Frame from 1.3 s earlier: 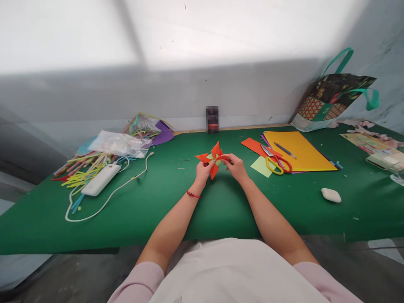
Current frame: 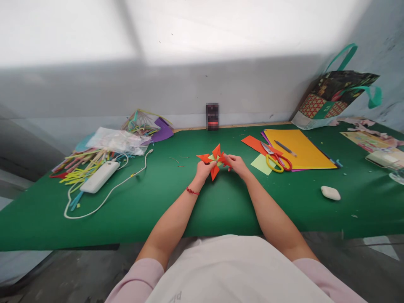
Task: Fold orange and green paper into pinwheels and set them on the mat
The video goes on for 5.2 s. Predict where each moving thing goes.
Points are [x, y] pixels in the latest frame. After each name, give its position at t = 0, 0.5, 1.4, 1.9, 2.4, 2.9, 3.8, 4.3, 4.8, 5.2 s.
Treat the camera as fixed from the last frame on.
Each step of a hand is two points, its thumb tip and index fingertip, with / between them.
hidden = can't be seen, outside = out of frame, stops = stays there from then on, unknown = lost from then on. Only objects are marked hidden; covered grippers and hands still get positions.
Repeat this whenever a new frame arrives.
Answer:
left hand: [218, 163]/[215, 160] [218, 161]/[215, 158] [214, 155]/[212, 160] [212, 153]/[212, 157] [217, 157]/[214, 156] [217, 156]/[214, 156] [215, 155]/[213, 156] [216, 156]/[213, 156] [220, 159]/[215, 157] [220, 160]/[216, 158]

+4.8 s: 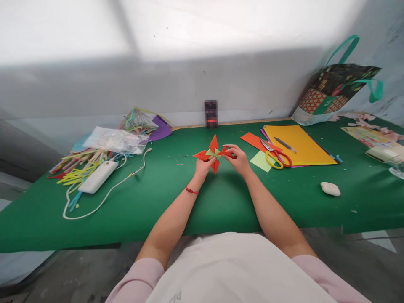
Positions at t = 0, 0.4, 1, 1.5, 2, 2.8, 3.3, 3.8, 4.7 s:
orange and green paper pinwheel: [212, 154] [212, 154] [212, 155] [211, 153] [211, 153] [210, 153] [213, 156] [216, 161] [207, 152]
folded orange paper blade: [227, 152] [225, 154] [226, 154] [226, 154] [226, 154] [230, 152] [226, 162] [227, 166] [227, 156]
left hand: [219, 157]/[214, 155] [219, 158]/[214, 156] [218, 157]/[215, 155] [214, 152]/[213, 153] [214, 153]/[213, 155] [213, 152]/[211, 153] [216, 156]/[214, 158] [218, 164]/[216, 165] [210, 152]/[208, 155]
right hand: [222, 154]/[224, 157] [220, 156]/[222, 159] [219, 156]/[220, 156] [220, 156]/[220, 159] [220, 157]/[223, 161] [223, 152]/[225, 154] [218, 161]/[219, 165] [218, 170]/[221, 167] [220, 159]/[221, 161]

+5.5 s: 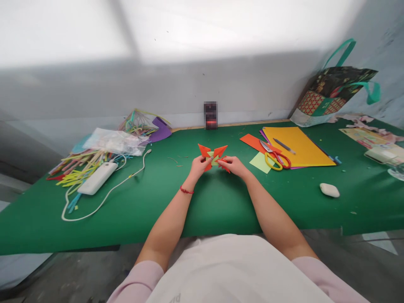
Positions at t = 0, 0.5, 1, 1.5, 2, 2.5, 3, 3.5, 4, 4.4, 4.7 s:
right hand: [217, 161]/[219, 168] [217, 161]/[222, 167] [216, 162]/[217, 161] [217, 160]/[219, 162] [217, 162]/[218, 165] [218, 163]/[220, 165] [219, 165]/[222, 167] [218, 159]/[221, 164] [216, 162]/[222, 164] stops

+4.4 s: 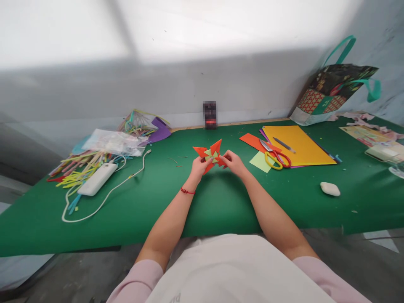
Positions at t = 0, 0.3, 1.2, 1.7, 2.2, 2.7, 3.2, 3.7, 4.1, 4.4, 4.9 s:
right hand: [217, 156]/[224, 160] [216, 159]/[223, 162] [215, 159]/[214, 154] [216, 159]/[220, 162] [214, 161]/[219, 162] [214, 162]/[219, 163] [214, 161]/[219, 162] [214, 161]/[218, 162] [213, 163]/[218, 159] [212, 162]/[214, 164] [213, 164]/[216, 166]

